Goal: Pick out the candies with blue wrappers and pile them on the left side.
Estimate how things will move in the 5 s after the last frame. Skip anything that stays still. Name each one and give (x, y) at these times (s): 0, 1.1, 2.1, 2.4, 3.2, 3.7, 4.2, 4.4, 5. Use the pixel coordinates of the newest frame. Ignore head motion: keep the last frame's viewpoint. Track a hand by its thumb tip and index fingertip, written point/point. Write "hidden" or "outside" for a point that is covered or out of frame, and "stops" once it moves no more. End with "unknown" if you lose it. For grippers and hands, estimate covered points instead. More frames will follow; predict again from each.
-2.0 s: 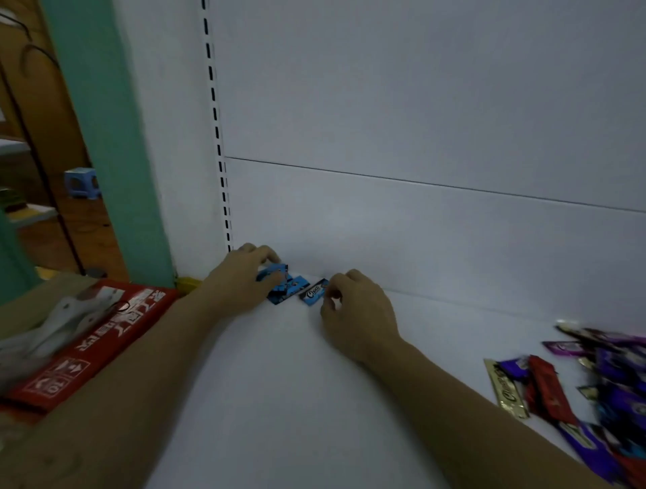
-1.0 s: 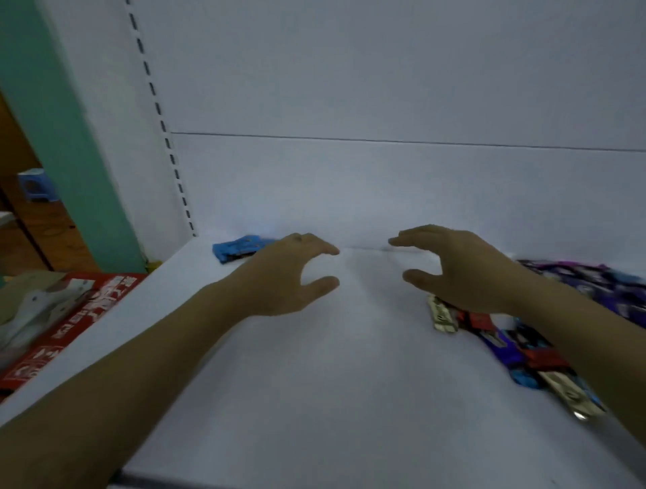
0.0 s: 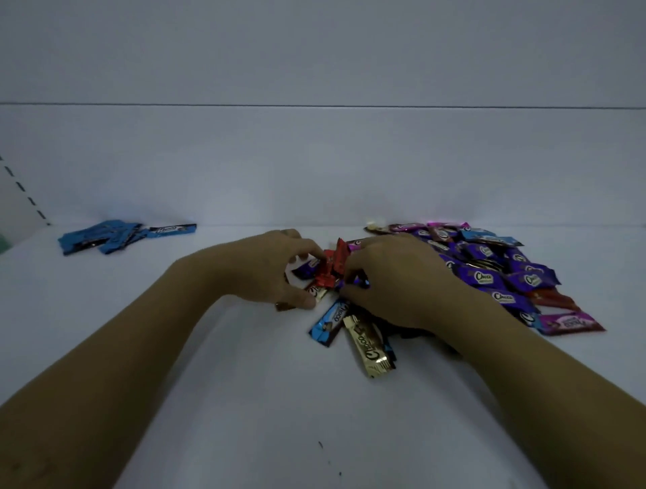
blue wrapped candy: (329, 322) (345, 316) (320, 254) (324, 279) hidden hidden (291, 345) (285, 345) (286, 312)
blue wrapped candy: (388, 348) (388, 348) (388, 348) (388, 348) (348, 316) (331, 331) (318, 323) (316, 330) (281, 286)
bunch of blue candies: hidden hidden hidden hidden (380, 315) (369, 307) (360, 315) (357, 317) (340, 306)
gold Choco candy: (367, 345) (367, 345) (382, 265) (377, 263) (365, 258) (365, 258) (365, 258) (365, 258) hidden
red wrapped candy: (333, 264) (341, 254) stops
left hand: (319, 300)/(330, 254) (346, 328)/(339, 309) (329, 262)/(323, 261) (338, 287)/(320, 290) (355, 319)/(347, 298) (343, 327)/(320, 311) (332, 336)/(302, 313) (328, 341)/(311, 312) (294, 291)/(277, 305)
right hand: (333, 279)/(342, 276) (371, 286)/(357, 275) (364, 279)/(351, 266) (374, 318)/(359, 303) (384, 308)/(384, 297) (362, 321)/(384, 298) (355, 326)/(356, 301) (355, 334)/(357, 305) (334, 319)/(348, 309)

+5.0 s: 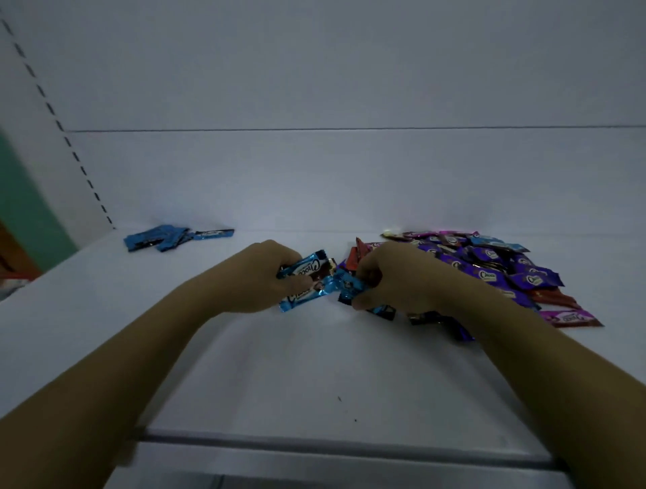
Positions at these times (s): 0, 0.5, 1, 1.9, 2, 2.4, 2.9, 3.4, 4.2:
blue wrapped candy: (307, 294) (168, 251) (165, 236) hidden hidden hidden hidden hidden hidden
blue wrapped candy: (304, 266) (159, 223) (150, 230) (151, 235) (151, 235) hidden hidden hidden hidden
bunch of blue candies: (352, 288) (235, 249) (202, 239) (195, 240) stops
bunch of blue candies: hidden hidden hidden hidden hidden (497, 233) (490, 230) (538, 214) (521, 239)
left hand: (313, 277)/(299, 290) (174, 240)/(159, 245) (166, 239)/(169, 222) (344, 274)/(367, 234) (376, 275)/(398, 236) (498, 272)/(494, 242) (473, 224)/(482, 215) (485, 239)/(467, 236) (484, 231)/(476, 233)
right hand: (347, 302)/(359, 293) (221, 247)/(222, 237) (188, 243)/(194, 226) (401, 260)/(405, 223) (445, 268)/(450, 224) (528, 265)/(515, 227) (504, 247)/(488, 233) (544, 223)/(538, 229) (521, 245)/(519, 240)

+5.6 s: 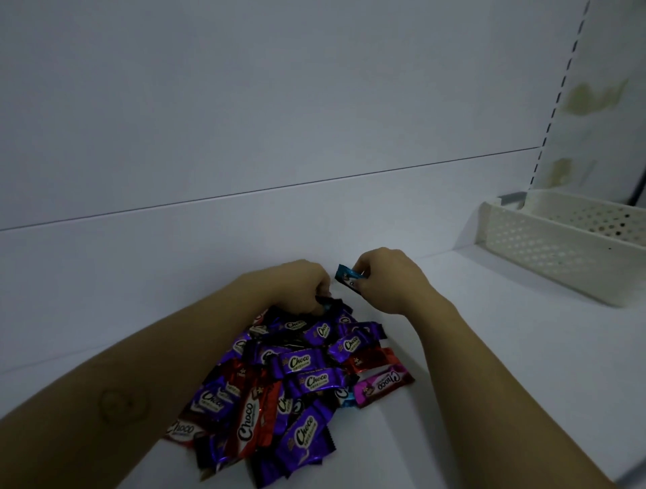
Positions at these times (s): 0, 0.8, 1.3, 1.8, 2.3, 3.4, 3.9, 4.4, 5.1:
bunch of blue candies: (349, 277) (231, 288) outside outside hidden hidden hidden hidden hidden
bunch of blue candies: (327, 300) (189, 284) outside outside hidden hidden hidden hidden hidden
bunch of blue candies: hidden hidden (325, 291) (325, 291) (325, 291) (306, 298) (325, 306) (322, 309) (345, 322)
left hand: (325, 310)/(318, 299) (196, 283)/(183, 295) outside outside outside (288, 331)/(274, 332) (361, 418)/(347, 358) (356, 365)/(361, 354) (272, 296)/(272, 300)
right hand: (360, 278)/(353, 272) (245, 286)/(251, 288) outside outside outside (316, 301)/(312, 290) (333, 328)/(347, 321) (330, 319)/(349, 317) (356, 341)/(361, 337)

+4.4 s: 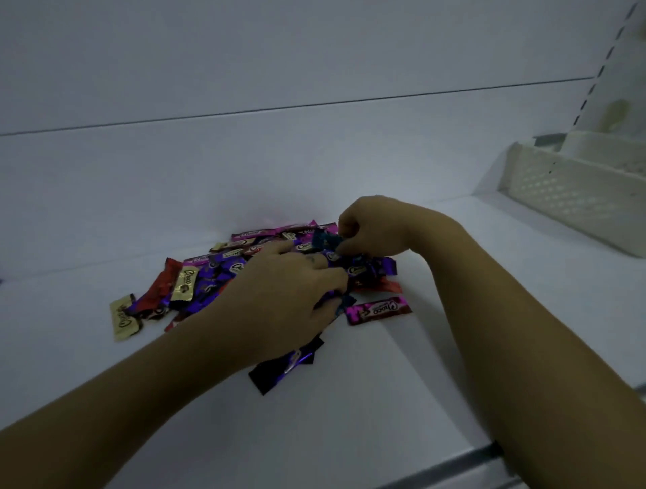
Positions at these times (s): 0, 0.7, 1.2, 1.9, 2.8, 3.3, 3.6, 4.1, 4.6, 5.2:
blue wrapped candy: hidden (296, 239) (297, 259) (296, 241) outside outside outside hidden hidden hidden
bunch of blue candies: (327, 241) (348, 252) (331, 311) (343, 297) (75, 229) outside outside hidden hidden hidden
left hand: (352, 285)/(359, 278) (276, 218)/(276, 223) (281, 231)/(283, 235) (273, 222)/(274, 228) outside outside outside outside (124, 348)/(151, 274) (242, 253)/(239, 253)
right hand: (334, 248)/(352, 246) (356, 266)/(361, 262) (328, 308)/(318, 296) (355, 305)/(358, 287) (34, 233)/(32, 223) outside outside outside (182, 314)/(211, 237) (305, 237)/(308, 223)

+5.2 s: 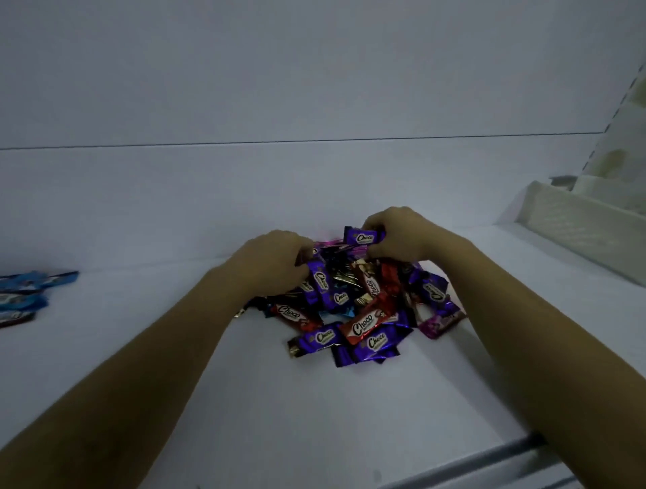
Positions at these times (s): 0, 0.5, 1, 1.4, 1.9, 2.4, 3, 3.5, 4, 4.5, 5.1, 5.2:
bunch of blue candies: hidden hidden (344, 302) (344, 302) (341, 304) (308, 239) (303, 256) (314, 261) (288, 274) (296, 274) (300, 258) (298, 259)
bunch of blue candies: hidden hidden hidden hidden hidden (339, 301) (339, 301) (339, 301) (329, 311) (335, 304) (344, 302) (337, 304)
left hand: (310, 262)/(305, 262) (345, 311)/(351, 285) (318, 277)/(339, 244) (330, 300)/(318, 301) (337, 307)/(336, 291) (298, 238)/(300, 242) (304, 255)/(314, 248) (327, 265)/(320, 263) (301, 276)/(294, 272) (306, 278)/(299, 276) (308, 260)/(312, 265) (310, 265)/(311, 260)
right hand: (363, 251)/(363, 239) (367, 257)/(354, 254) (351, 294)/(358, 290) (345, 312)/(352, 291) (352, 291)/(347, 288) (323, 293)/(321, 276) (334, 274)/(331, 272) (324, 263)/(340, 266) (314, 323)/(295, 306) (324, 320)/(305, 307) (327, 323)/(324, 313) (324, 330)/(309, 312)

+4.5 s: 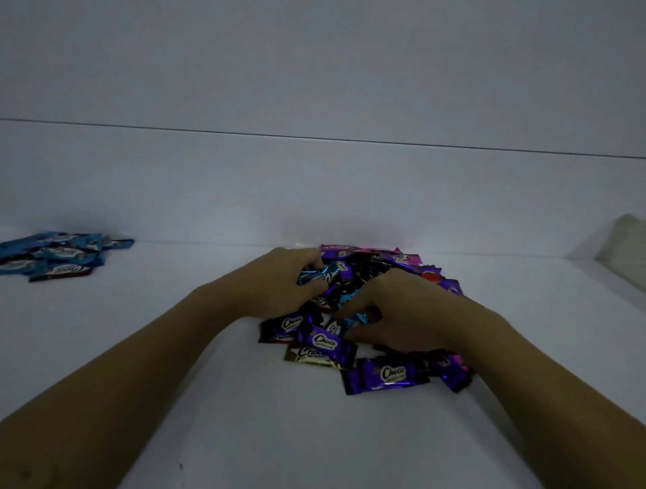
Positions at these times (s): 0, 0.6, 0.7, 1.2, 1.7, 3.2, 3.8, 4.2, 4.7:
bunch of blue candies: (321, 273) (326, 257) (324, 259) (334, 248) (342, 257) outside (18, 244) hidden hidden
bunch of blue candies: (354, 313) (365, 312) (356, 313) (364, 260) (367, 274) (110, 269) (114, 250) stops
left hand: (330, 279)/(324, 277) (335, 262)/(338, 267) (336, 267)/(338, 262) (341, 256)/(349, 250) (348, 261)/(349, 252) (22, 252)/(1, 257) (29, 249)/(34, 225) (86, 249)/(98, 210) (318, 301)/(336, 275)
right hand: (340, 327)/(324, 309) (343, 330)/(343, 319) (339, 337)/(327, 315) (361, 267)/(374, 280) (357, 283)/(384, 288) (81, 255)/(98, 253) (65, 245)/(88, 219) (109, 253)/(131, 203) (371, 292)/(370, 273)

